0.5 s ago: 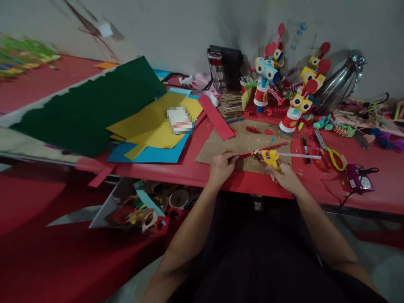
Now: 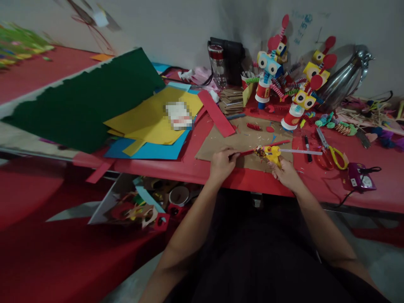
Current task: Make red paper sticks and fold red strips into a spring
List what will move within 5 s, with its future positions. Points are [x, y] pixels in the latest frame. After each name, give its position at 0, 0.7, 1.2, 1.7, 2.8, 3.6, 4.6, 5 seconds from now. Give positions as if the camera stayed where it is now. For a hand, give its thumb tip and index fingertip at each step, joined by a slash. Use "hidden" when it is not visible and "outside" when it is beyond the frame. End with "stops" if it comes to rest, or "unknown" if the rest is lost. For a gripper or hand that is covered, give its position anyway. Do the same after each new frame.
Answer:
long red paper strip: [254, 151] [252, 151] [254, 151] [255, 150] [278, 152] [277, 158] [268, 182] [270, 147]
yellow hot glue gun: [271, 154] [290, 150] [278, 157] [335, 145] [338, 148] stops
left hand: [237, 153]/[241, 152] [237, 154]/[240, 153] [237, 154]/[240, 153] [240, 155]/[241, 155] [254, 160]/[257, 162] [254, 160]/[257, 164] [249, 156]/[258, 159] [265, 160]/[266, 154]
right hand: [267, 161]/[268, 162] [283, 157]/[284, 158] [272, 165]/[270, 161] [331, 149]/[337, 146] [263, 156]/[262, 155] [269, 162]/[270, 161] [269, 163]/[261, 171] [263, 154]/[261, 153]

